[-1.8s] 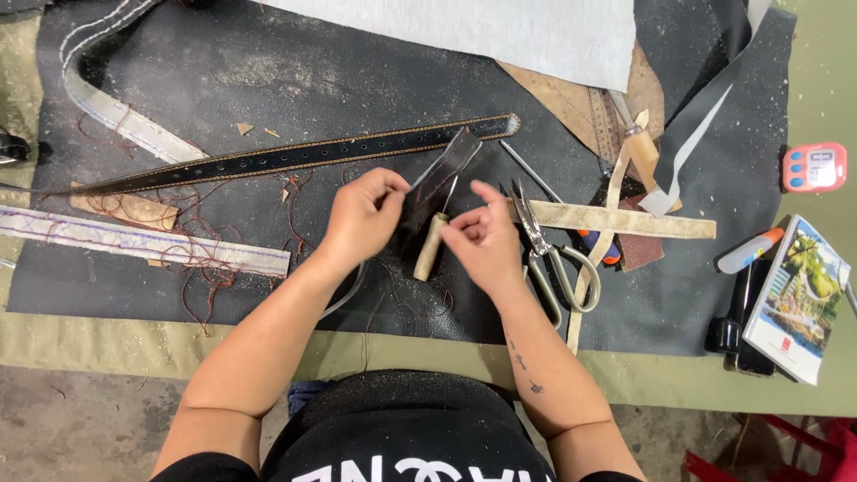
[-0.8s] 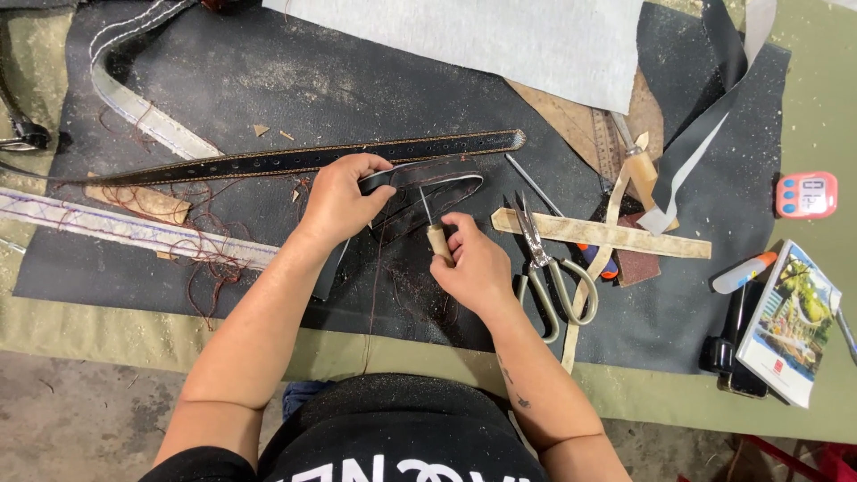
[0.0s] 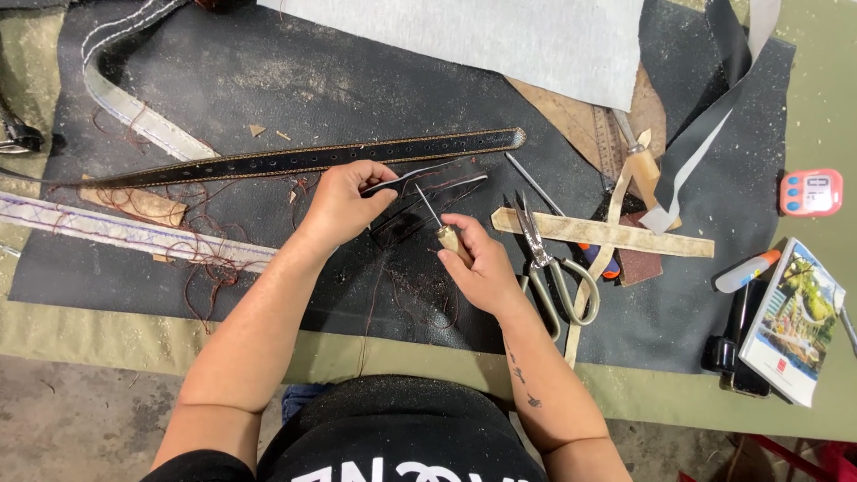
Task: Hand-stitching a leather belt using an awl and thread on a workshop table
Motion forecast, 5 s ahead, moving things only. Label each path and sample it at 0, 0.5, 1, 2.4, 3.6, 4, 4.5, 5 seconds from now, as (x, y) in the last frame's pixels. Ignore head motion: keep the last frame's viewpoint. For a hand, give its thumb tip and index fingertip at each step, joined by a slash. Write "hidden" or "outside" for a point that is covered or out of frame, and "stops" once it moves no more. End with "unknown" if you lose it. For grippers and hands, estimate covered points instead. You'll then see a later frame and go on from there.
awl with pale wooden handle: (447, 237) (441, 241) stops
left hand: (390, 196)/(393, 181) (394, 195)/(402, 184) (402, 194)/(409, 189) (406, 203)/(409, 203) (413, 202)/(426, 191) (406, 196)/(413, 194) (405, 192)/(411, 196) (411, 196)/(421, 194)
right hand: (445, 255)/(444, 219) (439, 256)/(436, 225) (436, 257)/(434, 223) (438, 255)/(427, 219) (432, 256)/(431, 219) (429, 258)/(430, 220) (429, 256)/(430, 218) (433, 253)/(436, 215)

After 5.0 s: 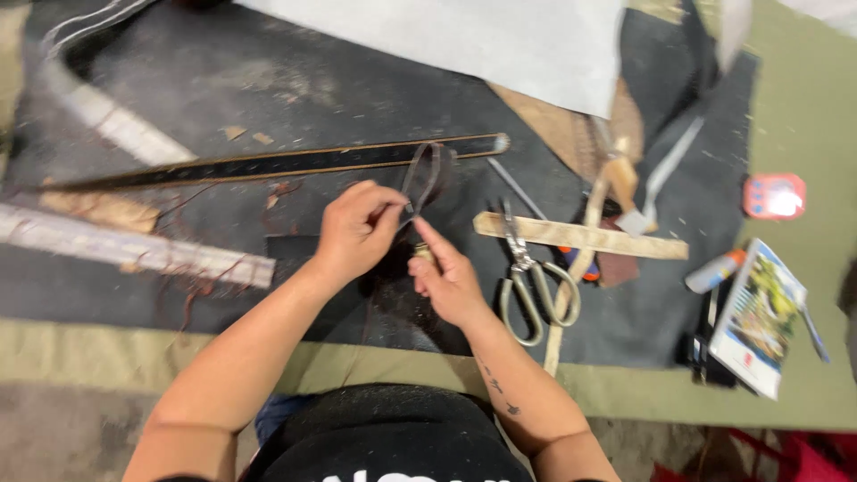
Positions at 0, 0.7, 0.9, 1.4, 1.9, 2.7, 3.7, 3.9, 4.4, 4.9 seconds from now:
dark leather strap with reddish stitching: (427, 177) (442, 183) (440, 182) (439, 183) (438, 184) (430, 185) (421, 178) (423, 175) (388, 152) (398, 166)
awl with pale wooden handle: (422, 252) (424, 250) (421, 250) (422, 249) (424, 251) (420, 258) (419, 252) (417, 245) (415, 270) (446, 242)
reddish-brown stitching thread: (368, 310) (368, 310) (368, 310) (368, 310) (368, 310) (368, 310) (372, 290) (375, 283) (362, 184) (374, 198)
left hand: (396, 202)/(405, 200) (412, 215)/(410, 207) (401, 210)/(406, 215) (393, 209)/(408, 212) (404, 214)/(408, 214) (395, 207)/(397, 212) (383, 193)/(380, 209) (383, 192)/(379, 207) (343, 161)/(342, 176) (370, 182)/(373, 188)
right hand: (417, 259)/(420, 220) (416, 257)/(422, 219) (417, 255)/(418, 222) (416, 259)/(420, 225) (416, 259)/(423, 227) (410, 267)/(418, 235) (414, 265)/(412, 233) (412, 256)/(410, 226) (413, 273)/(401, 243) (434, 247)/(438, 217)

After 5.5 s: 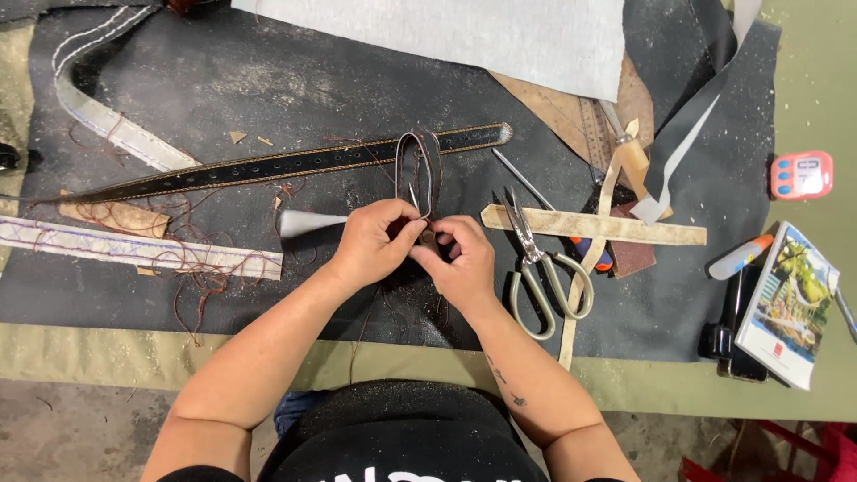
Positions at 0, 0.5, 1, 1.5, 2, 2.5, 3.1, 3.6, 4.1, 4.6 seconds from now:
left hand: (419, 220)/(420, 221) (412, 208)/(413, 218) (416, 217)/(421, 202) (410, 212)/(416, 215) (417, 218)/(419, 221) (417, 220)/(420, 224) (416, 220)/(419, 223) (418, 225)/(419, 228) (423, 228)/(426, 233) (429, 232)/(432, 232)
right hand: (411, 247)/(431, 229) (463, 226)/(463, 231) (468, 224)/(467, 229) (445, 243)/(443, 242) (453, 233)/(442, 226) (454, 234)/(441, 228) (448, 236)/(436, 220) (448, 234)/(434, 221) (440, 233)/(442, 218) (440, 233)/(441, 233)

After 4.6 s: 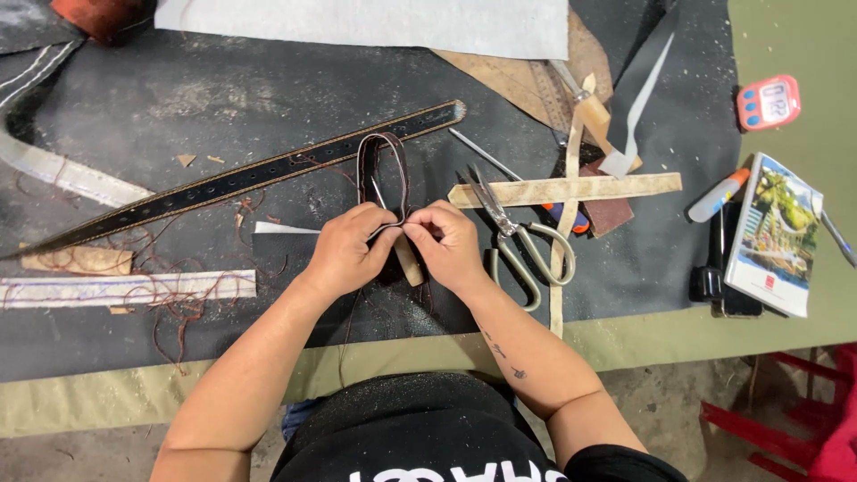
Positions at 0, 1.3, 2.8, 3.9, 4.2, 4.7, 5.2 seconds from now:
dark leather strap with reddish stitching: (395, 171) (398, 170) (311, 131) (373, 154) (379, 157) (381, 161) (386, 166)
reddish-brown stitching thread: (402, 225) (394, 225) (385, 153) (356, 198) (368, 204) (369, 202) (330, 177)
left hand: (393, 226)/(396, 225) (383, 214)/(385, 216) (270, 156)/(278, 163) (357, 198)/(362, 200) (365, 206)/(368, 201) (358, 201)/(369, 204) (275, 160)/(286, 161)
right hand: (405, 224)/(406, 225) (386, 245)/(401, 229) (602, 194)/(595, 179) (370, 224)/(383, 168) (375, 223)/(376, 214) (388, 217)/(387, 213) (392, 212)/(394, 210)

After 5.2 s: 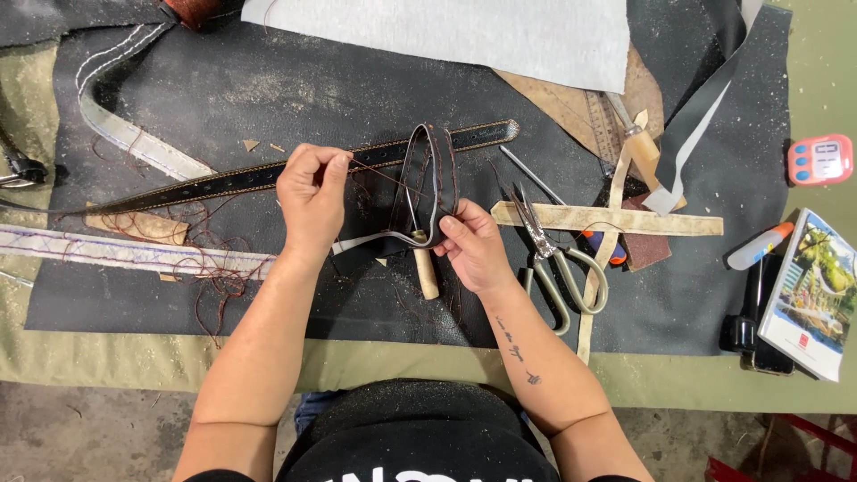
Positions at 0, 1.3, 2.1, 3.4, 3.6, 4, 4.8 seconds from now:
dark leather strap with reddish stitching: (441, 174) (420, 159) (447, 174) (423, 162) (425, 162) (424, 164) (367, 133)
reddish-brown stitching thread: (388, 177) (423, 208) (411, 189) (425, 207) (430, 226) (423, 233) (395, 215)
left hand: (340, 154)/(350, 157) (401, 201)/(405, 211) (376, 179)/(382, 190) (404, 198)/(408, 201) (410, 200)/(414, 204) (409, 202)/(409, 205) (336, 162)/(342, 166)
right hand: (440, 219)/(441, 217) (429, 233)/(445, 266) (456, 216)/(464, 233) (440, 216)/(438, 232) (414, 242)/(417, 268) (421, 241)/(429, 270) (428, 242)/(437, 264)

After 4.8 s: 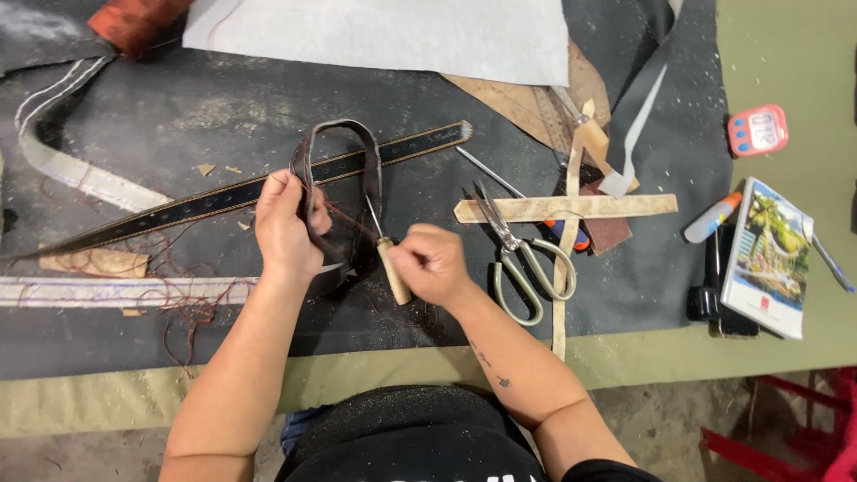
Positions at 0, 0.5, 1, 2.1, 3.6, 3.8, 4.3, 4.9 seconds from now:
dark leather strap with reddish stitching: (319, 147) (340, 154) (357, 164) (428, 207) (420, 203) (420, 203) (384, 158) (377, 167)
awl with pale wooden handle: (390, 260) (390, 260) (371, 252) (506, 184) (461, 198) (459, 202) (384, 224) (376, 228)
reddish-brown stitching thread: (355, 225) (365, 179) (350, 185) stops
left hand: (290, 179)/(297, 183) (308, 182)/(306, 179) (330, 191)/(332, 184) (389, 248)/(398, 214) (401, 234)/(396, 229) (392, 235)/(390, 237) (321, 185)/(323, 180) (327, 193)/(332, 185)
right hand: (389, 248)/(402, 269) (500, 176)/(499, 172) (386, 272)/(397, 260) (479, 188)/(503, 162) (425, 215)/(438, 194) (422, 216)/(432, 198) (396, 234)/(381, 217) (389, 237)/(382, 217)

